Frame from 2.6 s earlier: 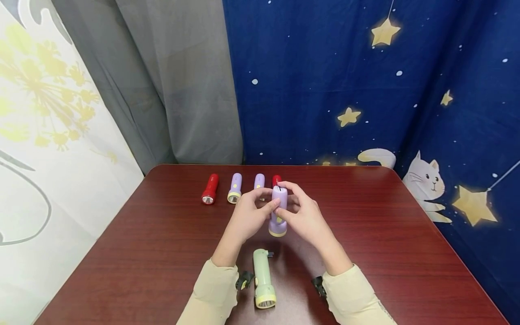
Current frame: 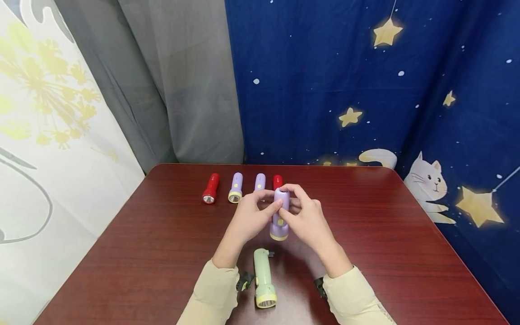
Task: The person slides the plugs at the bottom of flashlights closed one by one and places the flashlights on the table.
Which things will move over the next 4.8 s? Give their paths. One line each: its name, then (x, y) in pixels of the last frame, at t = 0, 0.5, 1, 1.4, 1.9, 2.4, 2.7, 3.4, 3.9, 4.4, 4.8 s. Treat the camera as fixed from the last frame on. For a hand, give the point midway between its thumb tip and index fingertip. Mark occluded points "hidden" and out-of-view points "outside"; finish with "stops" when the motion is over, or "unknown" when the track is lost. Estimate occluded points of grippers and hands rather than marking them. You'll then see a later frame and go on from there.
purple flashlight: (280, 214) (279, 213) (275, 209) (276, 209) (277, 209) (283, 200) (290, 195) (296, 181) (302, 182) (302, 187) (303, 190)
left hand: (276, 199) (275, 198) (268, 193) (267, 192) (268, 193) (266, 206) (267, 236) (266, 254) (265, 258) (264, 261) (264, 262)
right hand: (273, 200) (276, 196) (269, 212) (269, 215) (271, 215) (278, 205) (285, 200) (292, 185) (298, 185) (299, 193) (301, 193)

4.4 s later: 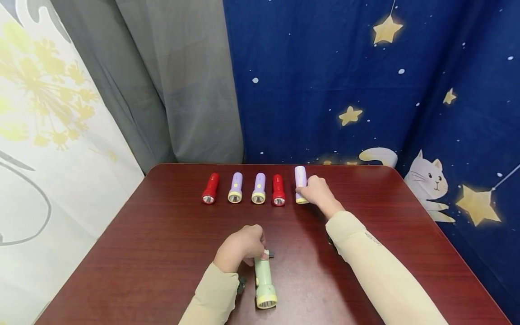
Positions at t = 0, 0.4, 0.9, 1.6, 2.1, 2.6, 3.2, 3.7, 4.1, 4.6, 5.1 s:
light green flashlight: (264, 278) (265, 278) (264, 278) (264, 279) (265, 279) (264, 279) (261, 265) (263, 242) (265, 217) (272, 208) (274, 203)
left hand: (260, 256) (260, 256) (259, 256) (259, 256) (261, 257) (264, 258) (262, 244) (260, 220) (256, 196) (262, 188) (268, 191)
right hand: (298, 189) (300, 190) (300, 190) (299, 191) (296, 192) (298, 189) (297, 177) (278, 192) (262, 213) (264, 206) (268, 199)

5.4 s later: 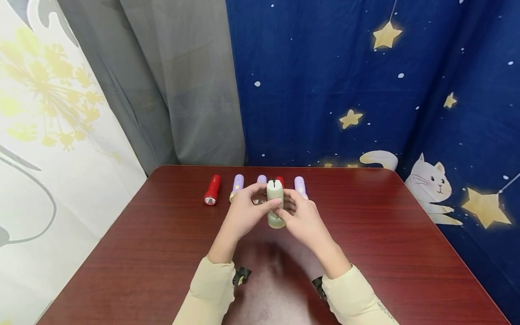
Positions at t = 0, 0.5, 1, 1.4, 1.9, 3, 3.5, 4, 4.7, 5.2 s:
light green flashlight: (275, 204) (275, 209) (274, 213) (276, 215) (275, 213) (274, 212) (279, 216) (304, 193) (322, 187) (320, 192)
left hand: (274, 195) (275, 197) (274, 199) (276, 201) (275, 200) (271, 197) (275, 202) (270, 201) (273, 211) (273, 212)
right hand: (270, 200) (268, 196) (269, 201) (269, 202) (271, 202) (270, 202) (272, 219) (300, 195) (318, 190) (319, 193)

